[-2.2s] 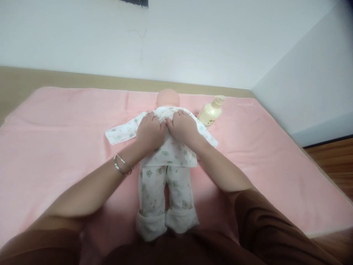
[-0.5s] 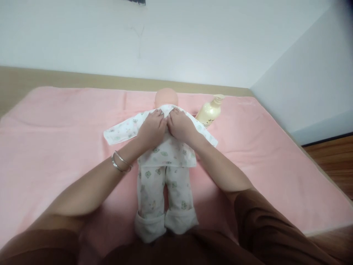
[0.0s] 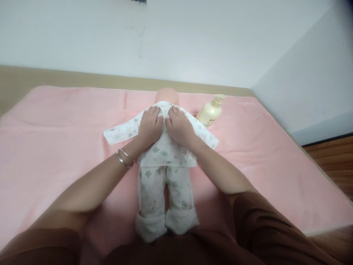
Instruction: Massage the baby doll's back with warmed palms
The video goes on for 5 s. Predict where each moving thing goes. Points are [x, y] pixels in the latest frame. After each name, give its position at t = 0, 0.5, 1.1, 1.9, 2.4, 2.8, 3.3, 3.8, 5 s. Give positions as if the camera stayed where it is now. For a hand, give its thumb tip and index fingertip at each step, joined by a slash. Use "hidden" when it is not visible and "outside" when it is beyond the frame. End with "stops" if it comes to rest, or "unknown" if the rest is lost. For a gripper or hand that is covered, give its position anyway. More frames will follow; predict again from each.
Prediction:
left hand: [160, 116]/[162, 110] [159, 116]/[161, 110] [159, 117]/[161, 109] [158, 117]/[160, 111] [183, 99]/[182, 96] [209, 71]/[211, 90] [196, 70]/[210, 87] [161, 69]/[175, 74] [114, 31]/[172, 37]
right hand: [168, 118]/[168, 113] [170, 119]/[164, 106] [170, 120]/[161, 104] [165, 126]/[159, 115] [189, 110]/[183, 88] [203, 86]/[210, 71] [201, 87]/[199, 94] [203, 88]/[201, 98] [126, 99]/[137, 51]

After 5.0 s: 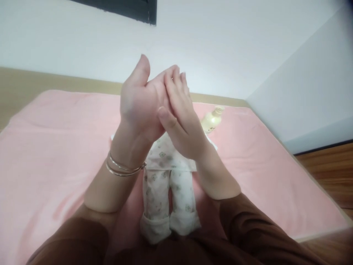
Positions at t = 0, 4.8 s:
left hand: [145, 57]/[186, 62] [168, 80]/[173, 77]
right hand: [150, 109]/[159, 71] [189, 120]/[173, 94]

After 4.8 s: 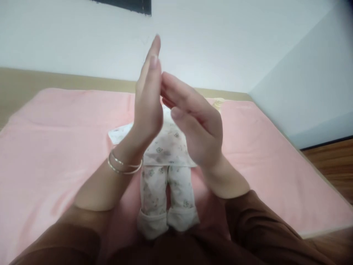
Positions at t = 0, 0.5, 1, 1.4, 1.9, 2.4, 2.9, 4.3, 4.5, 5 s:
left hand: [157, 67]/[165, 66] [158, 107]/[162, 109] [155, 113]/[160, 112] [155, 114]/[162, 113] [155, 114]/[161, 113] [155, 115]/[161, 113] [155, 114]/[161, 113] [165, 118]/[164, 122] [165, 119]/[164, 123] [167, 119]/[167, 118]
right hand: [177, 107]/[156, 76] [163, 115]/[157, 106] [173, 117]/[171, 108] [163, 131]/[156, 121] [163, 126]/[156, 118] [158, 132]/[157, 117] [158, 137]/[159, 120] [171, 122]/[177, 122] [172, 120]/[176, 118] [173, 120]/[174, 113]

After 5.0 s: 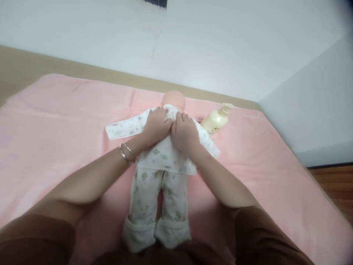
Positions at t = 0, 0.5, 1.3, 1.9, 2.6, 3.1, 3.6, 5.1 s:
left hand: [167, 119]/[168, 118] [166, 120]/[168, 124] [167, 125]/[167, 129] [166, 116]/[165, 121] [166, 116]/[165, 118] [166, 122]/[166, 127] [164, 118]/[165, 124] [166, 130]/[167, 127]
right hand: [174, 122]/[176, 114] [175, 120]/[178, 111] [173, 119]/[178, 114] [171, 123]/[172, 117] [172, 120]/[176, 111] [172, 120]/[178, 111] [171, 123]/[174, 122] [175, 120]/[176, 119]

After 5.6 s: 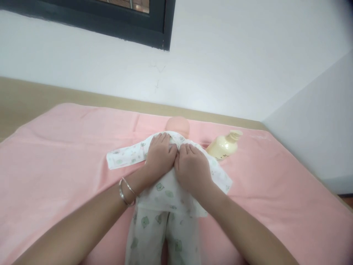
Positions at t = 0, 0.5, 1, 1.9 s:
left hand: [172, 145]/[171, 141] [171, 145]/[172, 145] [173, 151]/[174, 152] [172, 142]/[173, 144]
right hand: [179, 154]/[180, 152] [180, 149]/[183, 137] [181, 146]/[184, 137] [178, 152]/[177, 139]

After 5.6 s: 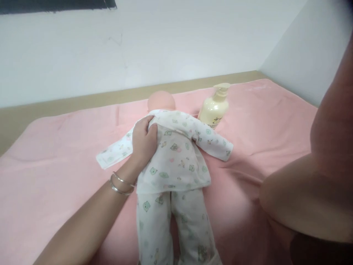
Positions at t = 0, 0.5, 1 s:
left hand: [153, 125]/[158, 120] [154, 125]/[156, 118] [173, 83]/[189, 87]

